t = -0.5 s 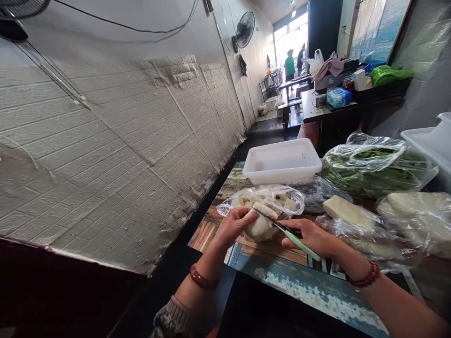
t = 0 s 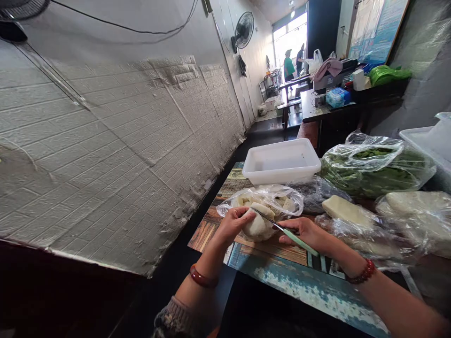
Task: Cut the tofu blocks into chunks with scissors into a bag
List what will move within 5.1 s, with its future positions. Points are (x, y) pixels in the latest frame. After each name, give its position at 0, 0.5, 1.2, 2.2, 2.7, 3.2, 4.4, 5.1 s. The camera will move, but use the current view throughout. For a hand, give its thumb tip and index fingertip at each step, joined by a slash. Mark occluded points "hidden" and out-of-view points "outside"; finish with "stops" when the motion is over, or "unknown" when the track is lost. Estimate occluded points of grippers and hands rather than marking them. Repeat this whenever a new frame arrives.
green-handled scissors: (285, 231) (285, 218) (288, 234) (287, 234) (288, 234) (289, 234) (289, 230) (290, 235)
white tofu block: (256, 221) (245, 216) (244, 210) (247, 212) (247, 212) (250, 211) (247, 211) (254, 214)
left hand: (257, 214)/(258, 220) (237, 207)/(245, 204) (242, 209)/(243, 201) (246, 214)/(250, 206) (249, 218)/(251, 211) (253, 219)/(254, 212) (244, 212)/(250, 205) (251, 213)/(258, 213)
right hand: (278, 241)/(276, 241) (275, 225)/(279, 226) (282, 251)/(274, 223) (280, 245)/(273, 231) (283, 249)/(275, 225) (284, 253)/(275, 223) (283, 242)/(276, 230) (286, 252)/(274, 228)

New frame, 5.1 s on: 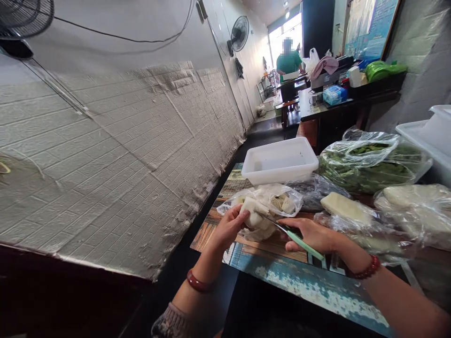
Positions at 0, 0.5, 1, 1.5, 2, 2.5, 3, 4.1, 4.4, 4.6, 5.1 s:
green-handled scissors: (289, 233) (287, 233) (285, 230) (285, 232) (277, 230) (275, 229) (276, 226) (275, 223) (275, 226) (276, 223) (277, 227)
white tofu block: (252, 213) (254, 215) (252, 214) (252, 213) (248, 216) (248, 216) (248, 214) (247, 216) (238, 212) stops
left hand: (249, 212)/(257, 212) (253, 212)/(257, 218) (250, 211)/(254, 216) (249, 210)/(252, 214) (248, 211)/(252, 215) (248, 211)/(249, 218) (249, 210)/(251, 215) (245, 212)/(249, 209) (232, 210)/(238, 207) (236, 210)/(240, 205) (235, 208)/(240, 205)
right hand: (285, 250)/(273, 227) (280, 246)/(270, 231) (277, 241)/(275, 239) (279, 247)/(273, 232) (268, 242)/(268, 235) (265, 236)/(270, 238) (269, 237)/(277, 237) (265, 231)/(279, 233) (267, 238)/(272, 233) (267, 233)/(269, 232) (270, 243)/(277, 237)

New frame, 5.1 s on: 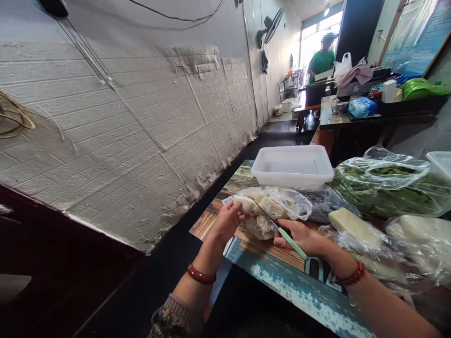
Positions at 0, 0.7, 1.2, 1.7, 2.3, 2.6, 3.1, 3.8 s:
left hand: (243, 203)/(246, 201) (244, 200)/(247, 200) (249, 203)/(252, 201) (244, 206)/(249, 202) (251, 207)/(251, 208) (252, 206)/(251, 207) (250, 204)/(251, 206) (246, 202)/(247, 200)

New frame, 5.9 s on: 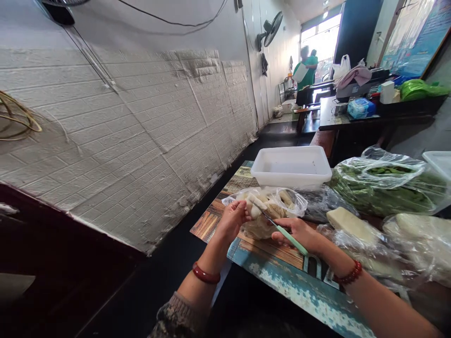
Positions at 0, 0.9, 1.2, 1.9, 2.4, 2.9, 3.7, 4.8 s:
green-handled scissors: (280, 228) (282, 227) (281, 226) (282, 229) (283, 227) (281, 230) (280, 227) (303, 207)
right hand: (271, 236)/(277, 239) (272, 233)/(280, 239) (271, 232)/(278, 237) (273, 239)/(278, 238) (273, 235)/(278, 239) (272, 239)/(273, 238) (272, 234)/(274, 235) (290, 208)/(290, 195)

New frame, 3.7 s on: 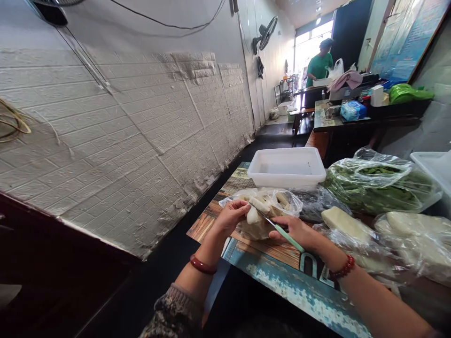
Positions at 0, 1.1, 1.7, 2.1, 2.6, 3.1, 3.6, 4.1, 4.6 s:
green-handled scissors: (277, 227) (298, 207) (308, 199) (303, 186) (297, 165) (292, 174) (300, 169) stops
clear plastic bag of tofu chunks: (263, 210) (261, 214) (262, 213) (261, 212) (253, 210) (252, 210) (251, 211) (245, 210) (239, 214)
left hand: (252, 207)/(250, 209) (243, 201)/(244, 199) (238, 202)/(243, 193) (250, 199)/(252, 190) (262, 212)/(265, 193) (277, 192)/(274, 182) (235, 215)/(241, 206) (223, 214)/(221, 220) (209, 207)/(212, 212)
right hand: (268, 235)/(271, 235) (286, 209)/(286, 196) (294, 203)/(301, 194) (288, 190)/(300, 181) (281, 167)/(289, 163) (277, 180)/(283, 174) (285, 170)/(289, 166) (286, 163)/(291, 160) (287, 160)/(291, 158)

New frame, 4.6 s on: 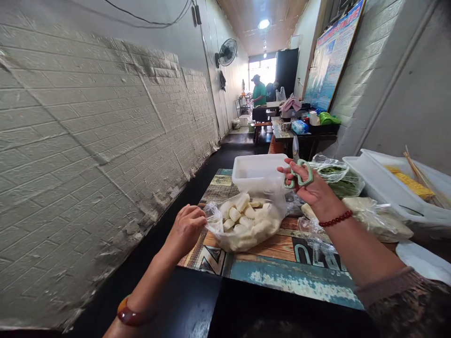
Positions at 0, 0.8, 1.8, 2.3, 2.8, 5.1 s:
green-handled scissors: (297, 167) (297, 173) (288, 150) (287, 173) (287, 213) (339, 199)
clear plastic bag of tofu chunks: (245, 221) (251, 221) (248, 203) (242, 203) (239, 209) (240, 213)
pale rectangular tofu block: (310, 213) (310, 213) (310, 213) (310, 213) (310, 213) (288, 216)
left hand: (204, 220)/(207, 226) (252, 199)/(258, 194) unknown
right hand: (288, 162)/(287, 160) (291, 168)/(288, 168) (280, 145)/(276, 147) (276, 169)/(277, 172) (279, 216)/(279, 199) (331, 196)/(335, 191)

